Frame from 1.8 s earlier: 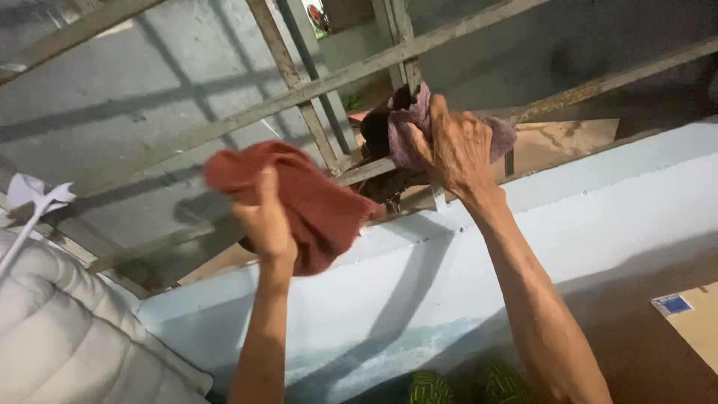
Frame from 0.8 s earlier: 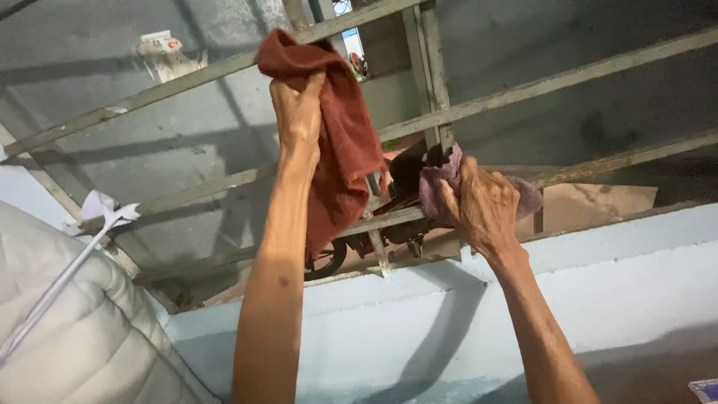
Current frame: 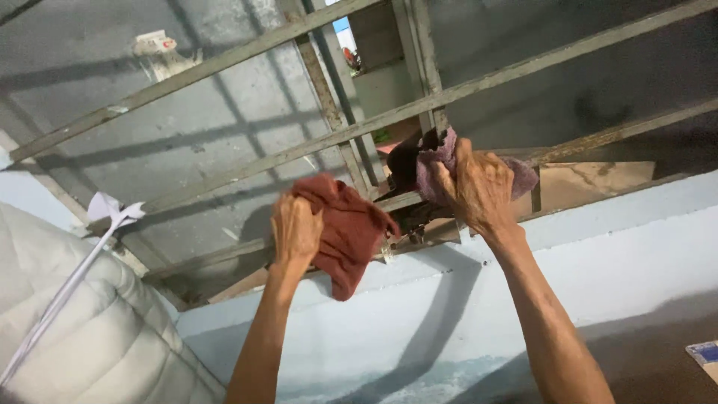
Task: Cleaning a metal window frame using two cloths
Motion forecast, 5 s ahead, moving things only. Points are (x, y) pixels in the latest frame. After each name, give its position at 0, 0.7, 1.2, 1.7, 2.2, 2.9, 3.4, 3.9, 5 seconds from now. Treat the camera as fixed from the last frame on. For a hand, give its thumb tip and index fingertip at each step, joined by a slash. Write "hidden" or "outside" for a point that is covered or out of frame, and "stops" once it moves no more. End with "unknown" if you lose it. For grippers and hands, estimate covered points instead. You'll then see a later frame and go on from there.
mauve cloth: (454, 171) (446, 151) (474, 174) (457, 197) (553, 170) outside (523, 223) outside (496, 211)
left hand: (323, 209)/(315, 201) (342, 198)/(325, 224) (340, 204)/(324, 228) (339, 206)/(322, 229) (339, 213)/(320, 229) (345, 205)/(328, 228) (345, 201)/(328, 226) (343, 201)/(322, 230) (346, 200)/(329, 221)
right hand: (438, 164)/(461, 162) (440, 125)/(449, 129) (452, 177)/(452, 160) (450, 213)/(432, 200) (531, 183)/(525, 176) outside (499, 241)/(497, 233) (683, 186)/(683, 172) (477, 219)/(491, 223)

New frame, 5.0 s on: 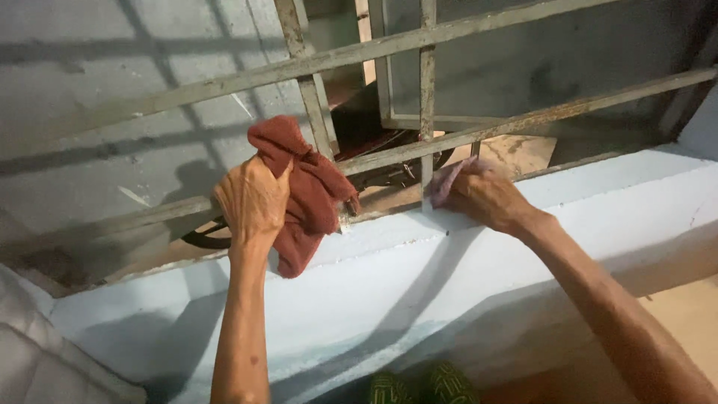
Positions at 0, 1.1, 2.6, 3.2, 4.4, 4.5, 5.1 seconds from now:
rust-red cloth: (305, 193) (269, 264) (343, 264) (320, 274) (327, 275) stops
mauve cloth: (457, 182) (471, 182) (470, 180) (466, 177) (523, 142) (557, 71) (451, 131)
left hand: (291, 159)/(267, 184) (240, 240)/(220, 234) (350, 229)/(330, 206) (297, 230)/(302, 227) (296, 238)/(311, 224) (295, 236)/(310, 226) (303, 236)/(314, 223)
right hand: (436, 190)/(449, 195) (452, 193)/(452, 196) (449, 195)/(451, 190) (452, 182)/(452, 174) (505, 161)/(524, 161) (514, 92)/(523, 99) (418, 117)/(436, 125)

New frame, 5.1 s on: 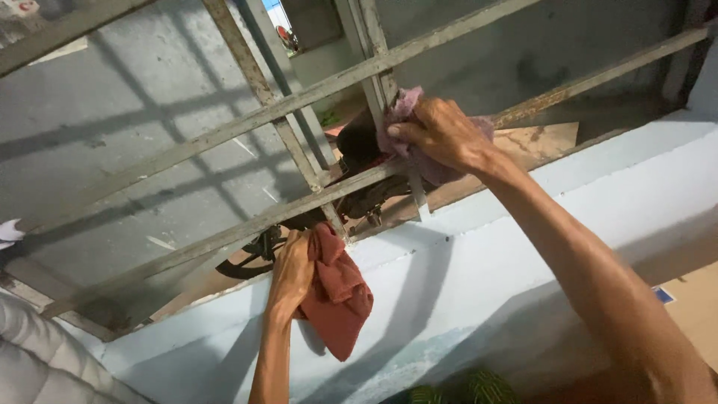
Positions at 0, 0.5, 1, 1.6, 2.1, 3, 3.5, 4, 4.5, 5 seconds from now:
rust-red cloth: (337, 292) (334, 298) (333, 297) (329, 289) (338, 290) (338, 287) (336, 287) (270, 250) (310, 219) (309, 218)
mauve cloth: (424, 140) (381, 188) (575, 101) (711, 26) (557, 88) (413, 148) (386, 181) (388, 179) (393, 178) (394, 176)
left hand: (309, 257)/(318, 244) (305, 257)/(315, 245) (307, 250)/(312, 253) (302, 256)/(312, 252) (306, 262)/(313, 251) (306, 260)/(315, 242) (309, 257)/(314, 242) (219, 212)/(228, 211) (282, 129)/(264, 133) (284, 127)/(277, 118)
right hand: (389, 133)/(410, 137) (341, 210)/(343, 203) (543, 127)/(535, 123) (686, 51)/(692, 26) (553, 105)/(544, 92) (390, 132)/(404, 133) (316, 207)/(339, 188) (318, 186)/(335, 178) stops

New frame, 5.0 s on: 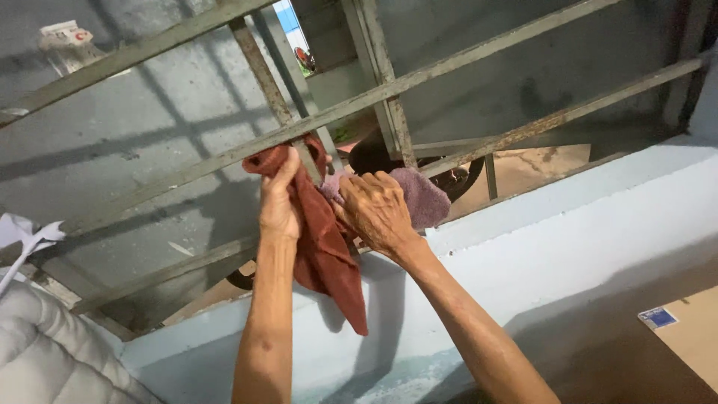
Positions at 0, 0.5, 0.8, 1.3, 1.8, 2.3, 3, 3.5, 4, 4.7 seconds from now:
rust-red cloth: (322, 232) (328, 246) (320, 256) (306, 272) (304, 272) (308, 271) (302, 271) (307, 274) stops
mauve cloth: (404, 194) (408, 195) (407, 197) (411, 194) (372, 202) (389, 200) (433, 153) (394, 154) (416, 135) (395, 145)
left hand: (302, 147)/(295, 138) (320, 179)/(314, 191) (286, 216)/(286, 203) (282, 225)/(269, 230) (283, 224)/(265, 221) (282, 226)/(264, 221) (280, 226)/(262, 226) (281, 226)/(267, 230) (275, 223)/(266, 232) (276, 222)/(264, 222)
right hand: (335, 204)/(346, 194) (337, 205)/(348, 195) (336, 207)/(346, 196) (360, 195)/(359, 191) (338, 223)/(343, 201) (342, 209)/(347, 205) (398, 178)/(415, 161) (387, 158)/(386, 148) (419, 122)/(424, 101) (403, 109)/(417, 134)

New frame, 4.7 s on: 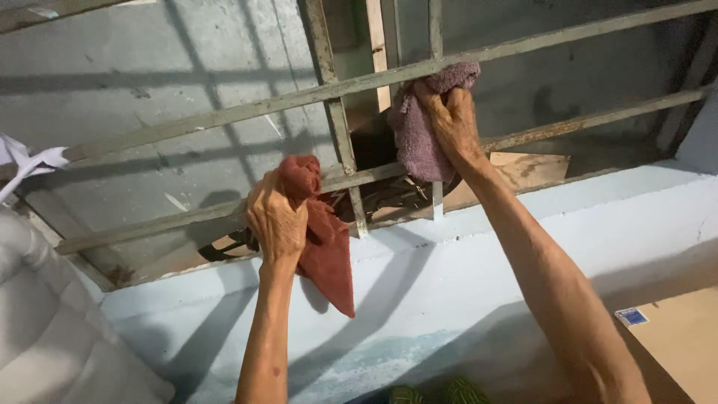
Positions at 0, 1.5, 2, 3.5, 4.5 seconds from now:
rust-red cloth: (323, 238) (324, 238) (326, 238) (326, 246) (329, 204)
mauve cloth: (426, 121) (467, 162) (516, 146) (547, 145) (466, 154)
left hand: (298, 180)/(286, 179) (302, 182)/(286, 172) (299, 184)/(287, 174) (295, 182)/(283, 177) (309, 122)/(284, 131)
right hand: (442, 85)/(448, 114) (442, 151)/(456, 140) (506, 139)/(510, 140) (547, 138)/(563, 125) (450, 156)/(468, 165)

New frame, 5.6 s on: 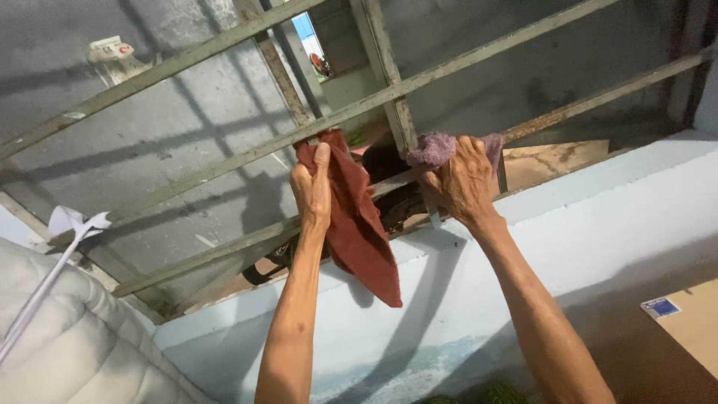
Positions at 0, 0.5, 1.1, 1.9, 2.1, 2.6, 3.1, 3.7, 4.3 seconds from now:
rust-red cloth: (355, 215) (353, 224) (316, 231) (321, 276) (343, 273) (356, 272) (343, 262) (369, 268) (337, 291)
left hand: (324, 152)/(328, 173) (322, 171)/(322, 194) (339, 210)/(320, 203) (298, 240)/(288, 246) (321, 234)/(314, 230) (342, 224)/(336, 224) (328, 244)/(319, 224) (354, 218)/(350, 226) (305, 253)/(302, 248)

